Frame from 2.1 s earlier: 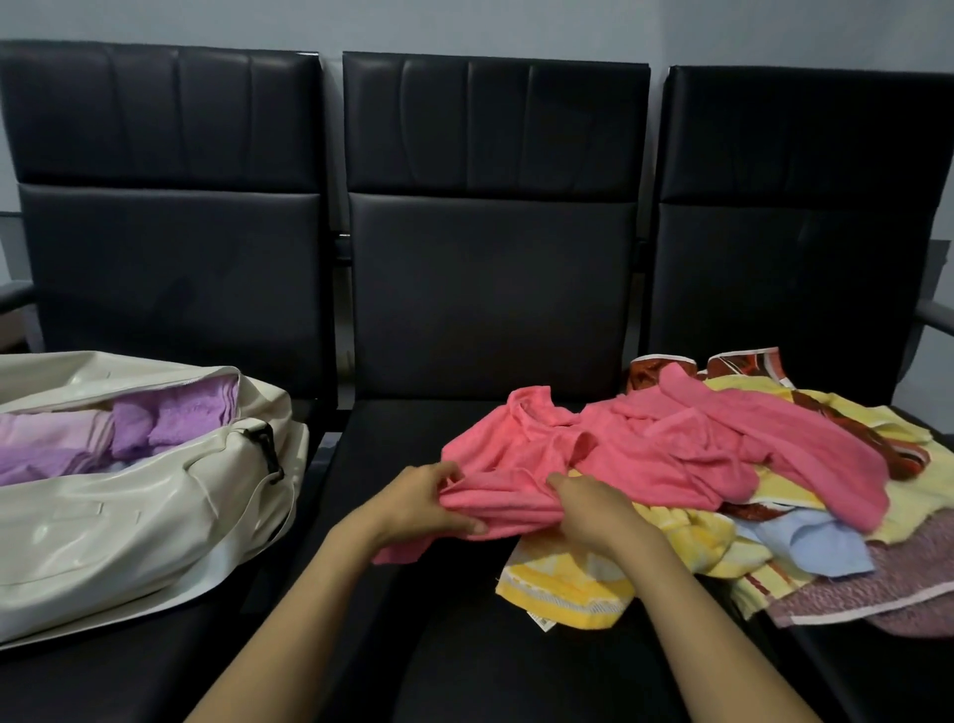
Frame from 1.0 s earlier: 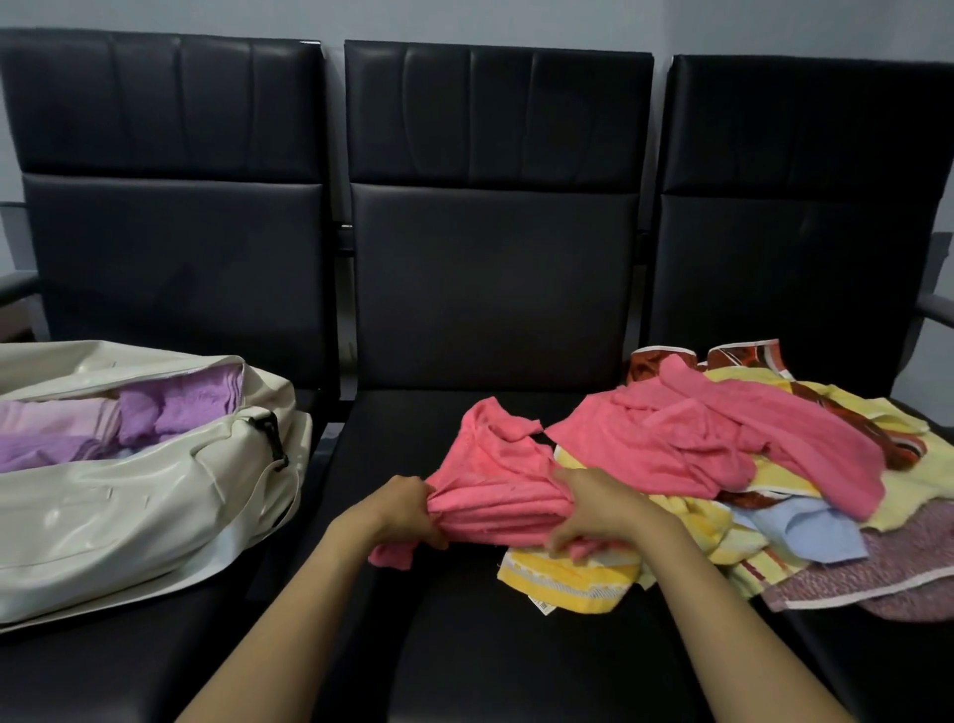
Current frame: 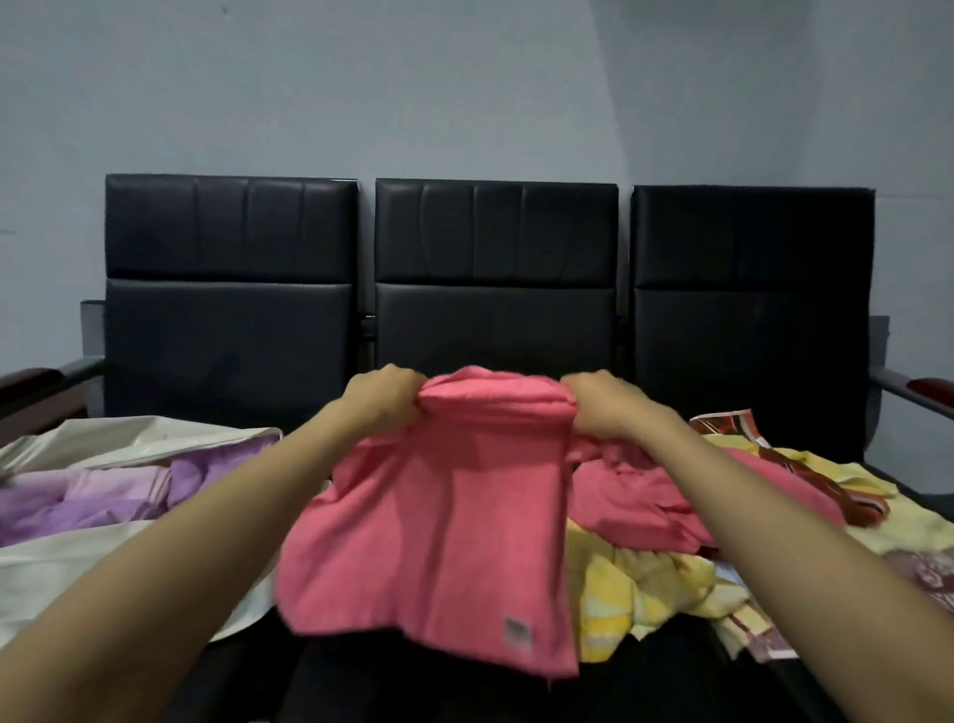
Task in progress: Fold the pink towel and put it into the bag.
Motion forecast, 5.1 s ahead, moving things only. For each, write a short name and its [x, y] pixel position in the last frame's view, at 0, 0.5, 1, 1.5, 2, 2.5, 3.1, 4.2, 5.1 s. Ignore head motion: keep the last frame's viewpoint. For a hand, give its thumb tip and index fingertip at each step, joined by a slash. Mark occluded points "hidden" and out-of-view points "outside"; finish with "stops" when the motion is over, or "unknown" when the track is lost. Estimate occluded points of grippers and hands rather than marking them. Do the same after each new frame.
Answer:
pink towel: [455, 522] [500, 490] [504, 577] [494, 579] [494, 585] [502, 582] [498, 593] [500, 592] [495, 569]
left hand: [417, 410]/[421, 395] [442, 524]/[437, 499] [477, 562]/[440, 578] [432, 504]/[423, 519] [414, 550]/[387, 554] [413, 540]/[402, 547] [380, 505]/[376, 511] [390, 519]/[377, 515] [388, 494]/[366, 490]
right hand: [573, 426]/[565, 403] [580, 502]/[559, 493] [568, 585]/[557, 551] [557, 510]/[548, 507] [569, 544]/[566, 531] [586, 516]/[585, 513] [561, 493]/[561, 495] [552, 500]/[535, 490] [554, 482]/[524, 473]

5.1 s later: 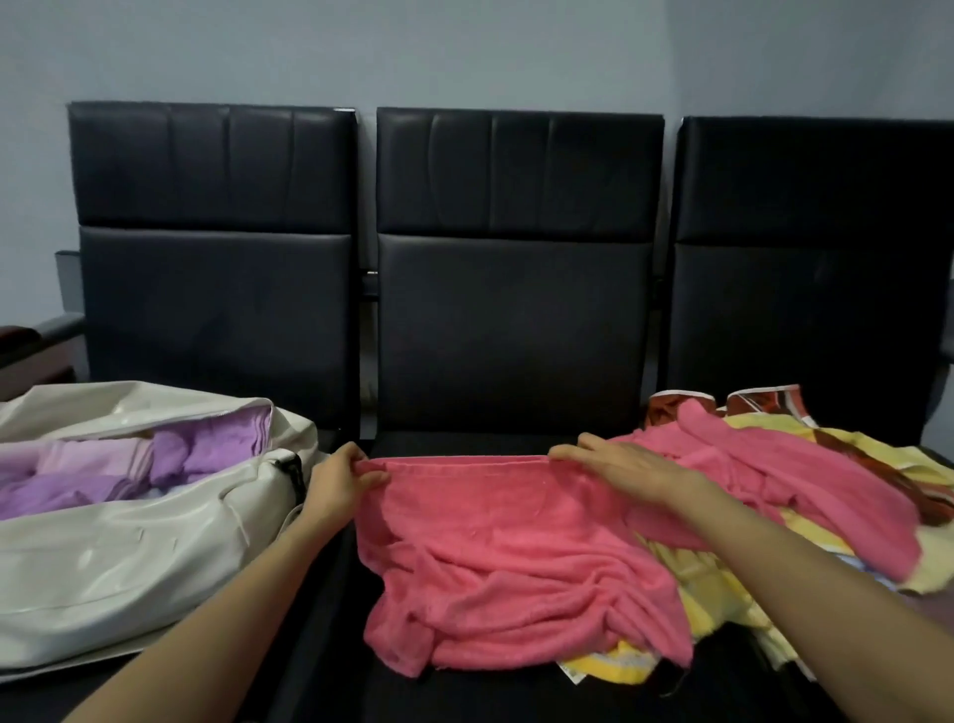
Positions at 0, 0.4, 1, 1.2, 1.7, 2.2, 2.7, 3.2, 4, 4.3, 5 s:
pink towel: [510, 564] [518, 525] [520, 425] [532, 453] [495, 372] [500, 606] [487, 584] [487, 586] [494, 557] [488, 553] [556, 559]
left hand: [390, 476]/[366, 471] [383, 404]/[347, 413] [301, 242]/[284, 238] [306, 246]/[301, 241] [317, 267]/[318, 259] [355, 521]/[342, 526] [351, 519]/[344, 517] [375, 544]/[346, 532] [394, 524]/[369, 529] [390, 467]/[390, 482] [520, 529]/[531, 533]
right hand: [579, 468]/[544, 456] [646, 404]/[646, 400] [787, 245]/[765, 239] [779, 238]/[757, 228] [701, 263]/[690, 268] [654, 536]/[654, 545] [608, 496]/[604, 484] [568, 516]/[569, 489] [535, 550]/[539, 518] [511, 556]/[518, 517] [572, 527]/[592, 505]

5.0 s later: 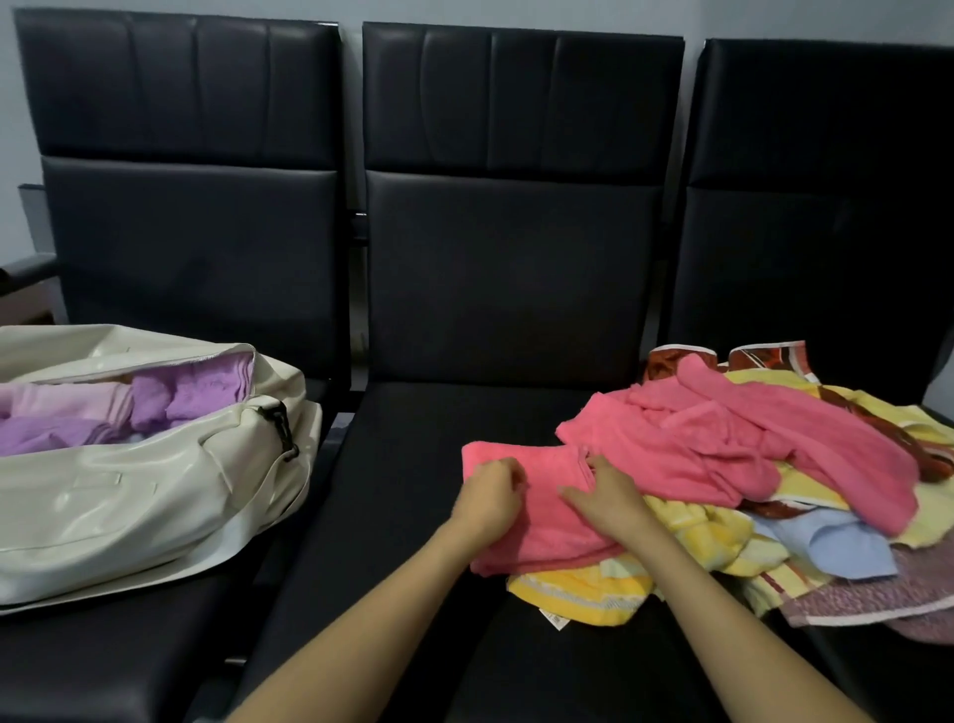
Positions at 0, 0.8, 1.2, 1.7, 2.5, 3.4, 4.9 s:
pink towel: [546, 510] [549, 496] [513, 453] [492, 469] [500, 430] [392, 393] [208, 417]
left hand: [511, 480]/[521, 484] [541, 453]/[538, 453] [505, 404]/[500, 389] [450, 439]/[456, 407] [448, 440]/[438, 402] [326, 417]/[325, 385] [157, 435]/[140, 434]
right hand: [563, 479]/[584, 458] [593, 470]/[589, 451] [555, 430]/[518, 461] [532, 459]/[528, 427] [549, 450]/[546, 403] [413, 433]/[424, 382] [236, 399]/[253, 390]

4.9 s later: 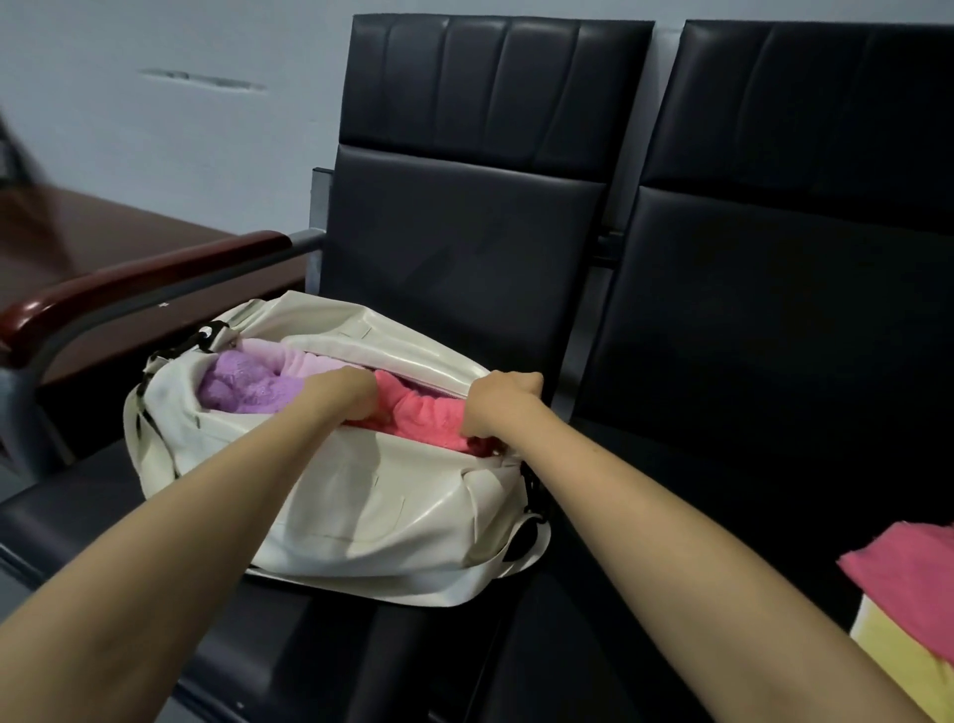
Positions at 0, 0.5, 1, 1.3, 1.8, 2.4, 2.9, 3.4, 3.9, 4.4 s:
pink towel: [422, 414] [423, 408] [410, 407] [417, 406] [407, 396] stops
pink towel: [909, 578] [909, 578] [909, 578] [909, 578] [909, 578] outside outside outside [940, 710] [860, 604]
left hand: [391, 427]/[374, 420] [402, 404]/[390, 394] [379, 383]/[393, 365] [384, 412]/[406, 369] [553, 437]/[565, 420] outside outside outside [782, 646]/[776, 634] [745, 529]/[797, 493]
right hand: [473, 414]/[484, 405] [481, 414]/[472, 399] [444, 401]/[433, 382] [454, 421]/[447, 375] [692, 461]/[678, 412] outside outside outside outside [920, 488]/[925, 489]

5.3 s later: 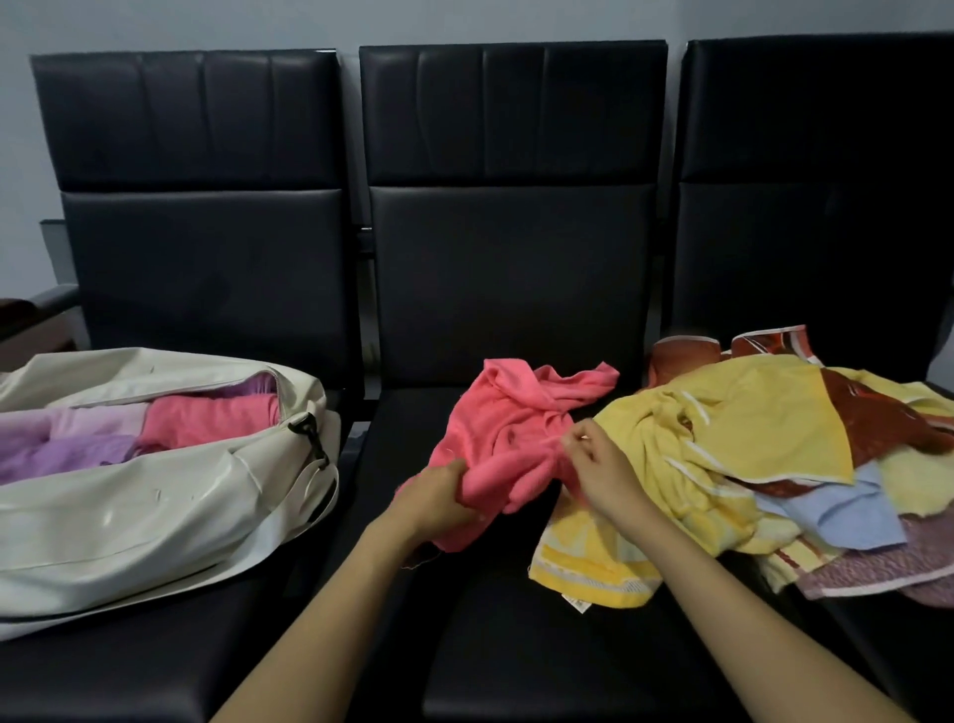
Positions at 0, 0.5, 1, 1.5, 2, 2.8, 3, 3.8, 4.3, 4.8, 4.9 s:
pink towel: [507, 440] [512, 443] [513, 448] [504, 462] [500, 484] [497, 495] [489, 499] [503, 478] [488, 463] [485, 349] [494, 410]
left hand: [485, 514]/[468, 484] [418, 488]/[417, 483] [414, 472]/[430, 469] [429, 508]/[438, 503] [453, 521]/[447, 493] [459, 539]/[443, 485] [450, 540]/[414, 488] [445, 499]/[455, 482] [441, 368]/[426, 399] [416, 347]/[428, 338] [422, 409]/[439, 395]
right hand: [561, 432]/[560, 448] [593, 522]/[604, 514] [538, 483]/[546, 470] [541, 522]/[544, 521] [544, 521]/[541, 501] [544, 537]/[532, 482] [541, 536]/[530, 492] [552, 466]/[549, 472] [552, 375]/[549, 379] [557, 334]/[541, 326] [559, 407]/[552, 405]

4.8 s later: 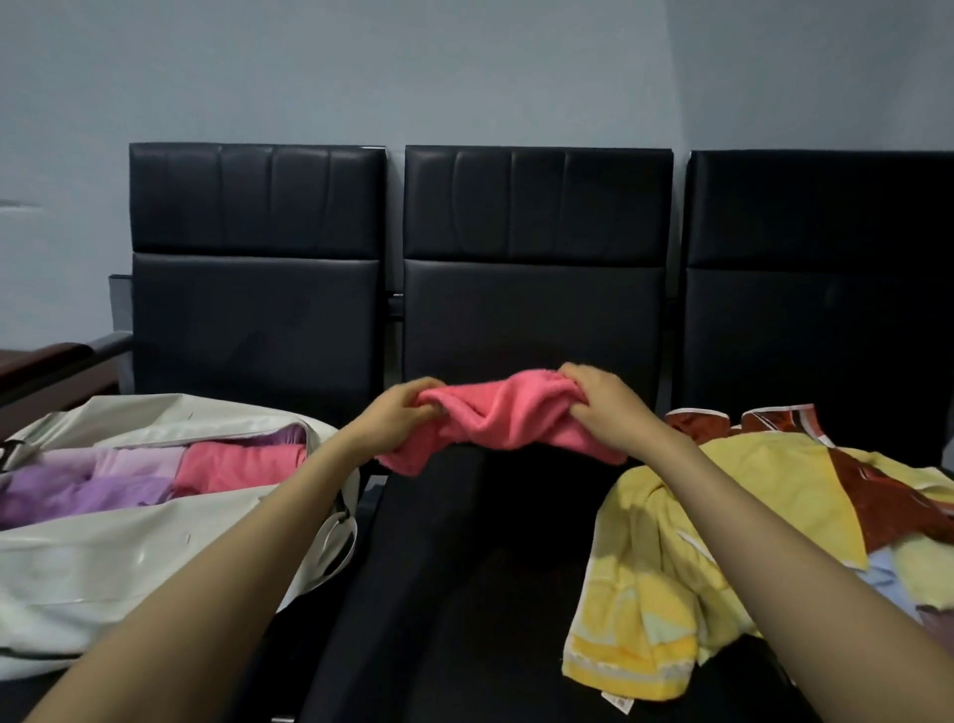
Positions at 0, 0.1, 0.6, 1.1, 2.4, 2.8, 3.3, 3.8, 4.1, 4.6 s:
pink towel: [504, 414] [510, 474] [526, 559] [530, 563] [528, 559] [515, 555] [520, 566] [517, 554] [522, 512] [561, 380]
left hand: [442, 410]/[454, 403] [443, 469]/[460, 456] [433, 487]/[435, 509] [487, 558]/[470, 520] [515, 502]/[490, 493] [461, 448]/[451, 450] [470, 468]/[469, 465] [457, 466]/[443, 456] [442, 407]/[427, 401] [387, 220]/[389, 215]
right hand: [573, 405]/[558, 397] [573, 474]/[567, 472] [570, 550]/[591, 547] [575, 568]/[588, 544] [602, 490]/[596, 492] [607, 477]/[603, 481] [576, 503]/[583, 498] [602, 496]/[603, 483] [628, 422]/[639, 414] [747, 232]/[754, 241]

